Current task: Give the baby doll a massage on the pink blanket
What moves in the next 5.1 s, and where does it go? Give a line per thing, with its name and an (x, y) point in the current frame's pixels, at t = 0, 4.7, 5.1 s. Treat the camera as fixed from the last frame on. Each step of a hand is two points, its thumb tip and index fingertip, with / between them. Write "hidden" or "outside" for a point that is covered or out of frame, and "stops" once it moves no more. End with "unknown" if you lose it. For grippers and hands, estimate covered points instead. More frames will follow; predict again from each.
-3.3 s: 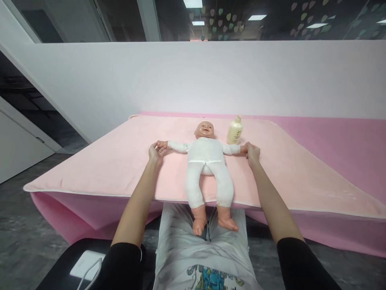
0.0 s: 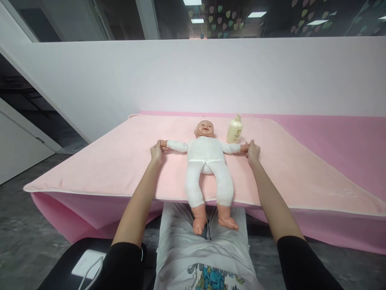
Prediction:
right hand: (252, 139)/(247, 146) (251, 139)/(248, 143) (261, 139)/(250, 143)

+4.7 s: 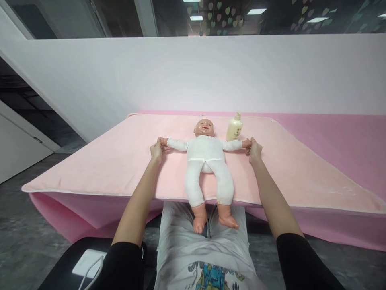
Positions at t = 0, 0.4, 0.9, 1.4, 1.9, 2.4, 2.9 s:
left hand: (160, 139)/(166, 142) (154, 139)/(163, 141) (160, 138)/(165, 141) (159, 138)/(166, 141) (156, 139)/(163, 141) (161, 144)/(154, 138) unknown
right hand: (251, 138)/(248, 142) (261, 138)/(250, 141) (258, 137)/(251, 142) (256, 137)/(248, 142) (259, 141)/(251, 142) (254, 145)/(253, 143) (258, 144)/(256, 140)

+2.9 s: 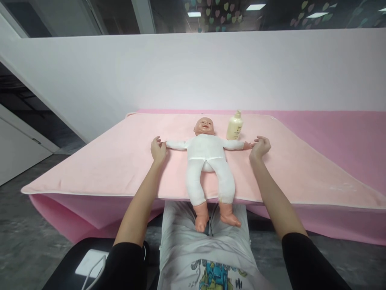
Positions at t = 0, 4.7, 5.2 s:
baby doll with white cloth body: (206, 154) (201, 161) (203, 161)
right hand: (259, 142)/(257, 138) (204, 123)/(216, 119) (204, 124)/(216, 123)

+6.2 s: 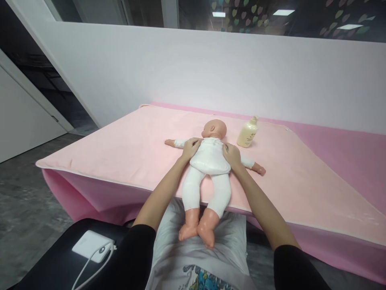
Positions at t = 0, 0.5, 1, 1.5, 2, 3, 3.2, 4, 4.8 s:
left hand: (201, 140)/(205, 141) (200, 141)/(203, 141) (203, 143)/(205, 139) (203, 143)/(205, 139) (202, 142)/(204, 139) (202, 142)/(204, 139) (202, 142)/(204, 139) (202, 142)/(204, 139) (195, 142)/(197, 139)
right hand: (225, 145)/(221, 146) (225, 157)/(224, 151) (231, 150)/(229, 143) stops

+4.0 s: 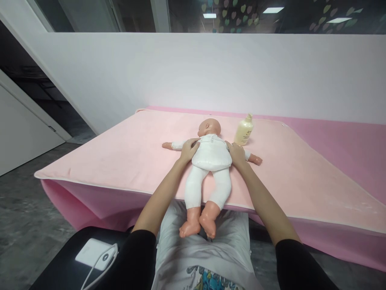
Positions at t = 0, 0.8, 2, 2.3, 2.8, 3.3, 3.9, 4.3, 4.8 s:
left hand: (199, 143)/(201, 140) (192, 143)/(194, 140) (194, 140)/(197, 138) (209, 159)/(211, 151) (208, 158)/(209, 155) (211, 152)/(209, 157) (210, 152)/(210, 146) (210, 151)/(208, 149) (211, 144)/(213, 140)
right hand: (227, 148)/(226, 142) (227, 148)/(225, 142) (216, 163)/(213, 160) (215, 162)/(213, 162) (215, 154)/(214, 151) (215, 155)/(213, 152) (214, 154)/(214, 154) (216, 148)/(215, 142) (215, 148)/(213, 148)

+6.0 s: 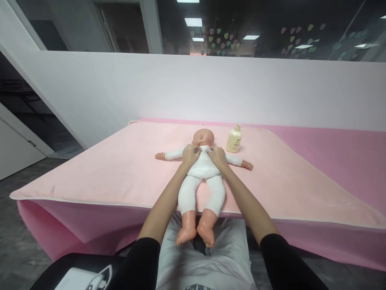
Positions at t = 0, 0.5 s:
left hand: (200, 150)/(201, 150) (190, 148)/(191, 151)

